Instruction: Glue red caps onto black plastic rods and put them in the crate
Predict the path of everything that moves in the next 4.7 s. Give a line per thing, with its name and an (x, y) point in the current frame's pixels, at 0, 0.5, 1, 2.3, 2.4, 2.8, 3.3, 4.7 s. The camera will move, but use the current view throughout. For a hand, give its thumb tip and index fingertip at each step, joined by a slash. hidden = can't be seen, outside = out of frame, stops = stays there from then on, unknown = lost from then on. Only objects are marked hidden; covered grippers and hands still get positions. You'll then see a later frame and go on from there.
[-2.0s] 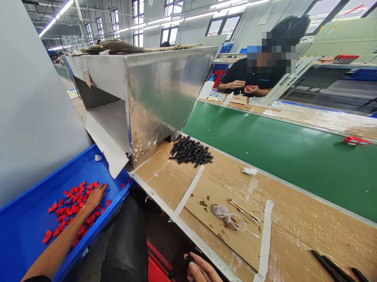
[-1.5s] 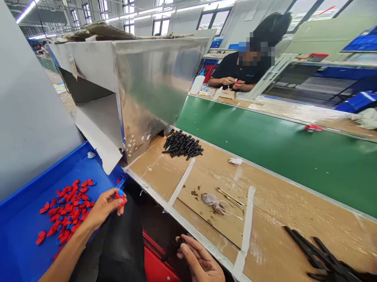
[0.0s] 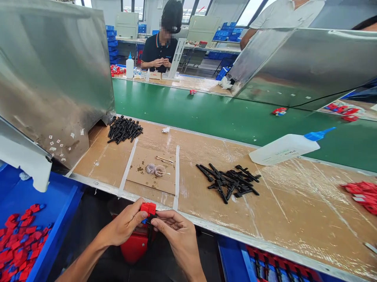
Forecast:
black plastic rod: (150, 227) (140, 242) (152, 226) outside outside outside hidden hidden
red cap with blue tip: (148, 211) (153, 226) (167, 225) outside outside outside hidden hidden
left hand: (146, 211)/(149, 216) (150, 222)/(158, 227) (158, 235)/(164, 213) (161, 212)/(164, 207) unknown
right hand: (153, 220)/(155, 215) (150, 244)/(149, 212) (159, 239)/(165, 210) outside outside outside (317, 274)/(309, 265) (172, 211)/(166, 213)

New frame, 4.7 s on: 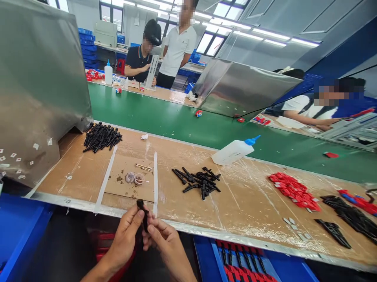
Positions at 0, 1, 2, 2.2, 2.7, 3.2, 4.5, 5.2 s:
black plastic rod: (143, 215) (127, 205) (126, 205) (127, 204) (127, 204) (127, 204) hidden hidden
thin glue applicator stick: hidden (148, 180) (139, 197) (139, 196) (139, 198) (145, 193) (145, 182) (145, 182)
left hand: (143, 210)/(150, 210) (127, 200)/(131, 208) (127, 199)/(132, 208) (127, 199)/(132, 208) (127, 199)/(132, 208) (127, 198)/(132, 207) (2, 239)/(3, 239) outside
right hand: (151, 223)/(146, 224) (153, 182)/(153, 179) (143, 200)/(141, 196) (143, 200)/(141, 196) (143, 202)/(140, 197) (148, 196)/(147, 191) unknown

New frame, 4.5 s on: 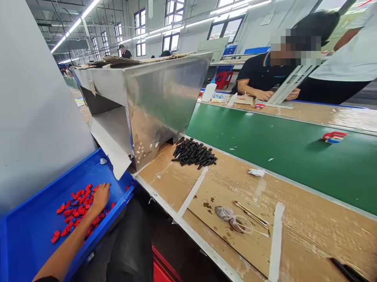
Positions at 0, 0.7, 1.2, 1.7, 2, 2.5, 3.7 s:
black plastic rod: hidden hidden (199, 272) (210, 271) (209, 276) (209, 279) (232, 277)
red cap with blue tip: hidden (109, 193) (175, 225) (211, 248) (218, 258) (231, 280) (243, 274)
left hand: (118, 188)/(117, 189) (106, 186)/(111, 188) (175, 228)/(182, 214) (216, 250)/(227, 245) (218, 254)/(236, 257) (227, 277)/(233, 232) outside

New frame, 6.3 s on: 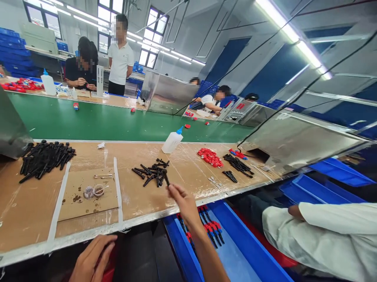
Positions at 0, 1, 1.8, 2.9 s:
black plastic rod: (167, 180) (84, 225) (86, 228) (87, 228)
thin glue applicator stick: hidden (95, 192) (96, 212) (93, 215)
left hand: (113, 246)/(120, 234) (83, 220)/(93, 224) (85, 222)/(93, 227) (86, 222)/(94, 228)
right hand: (169, 186)/(165, 186) (98, 192)/(97, 191) (104, 213)/(102, 210) (101, 217)/(96, 214)

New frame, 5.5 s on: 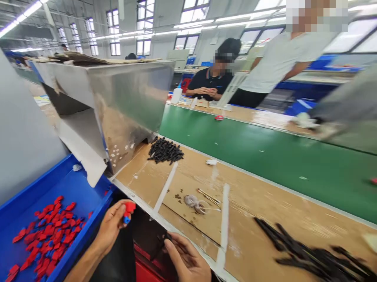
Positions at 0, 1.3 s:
black plastic rod: (159, 247) (176, 268)
red cap with blue tip: (128, 211) (192, 256)
left hand: (125, 205)/(131, 203) (193, 253)/(196, 232)
right hand: (169, 241)/(170, 234) (183, 271)/(190, 236)

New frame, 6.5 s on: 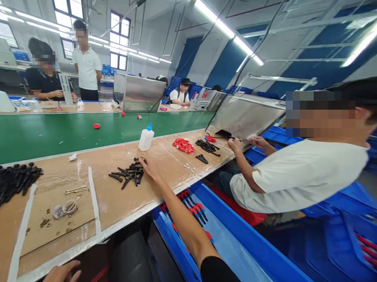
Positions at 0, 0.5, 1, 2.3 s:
black plastic rod: hidden (108, 187) (107, 192) (59, 251)
right hand: (139, 160)/(140, 157) (119, 175)/(120, 174) (109, 193)/(111, 195) (66, 206)/(66, 206)

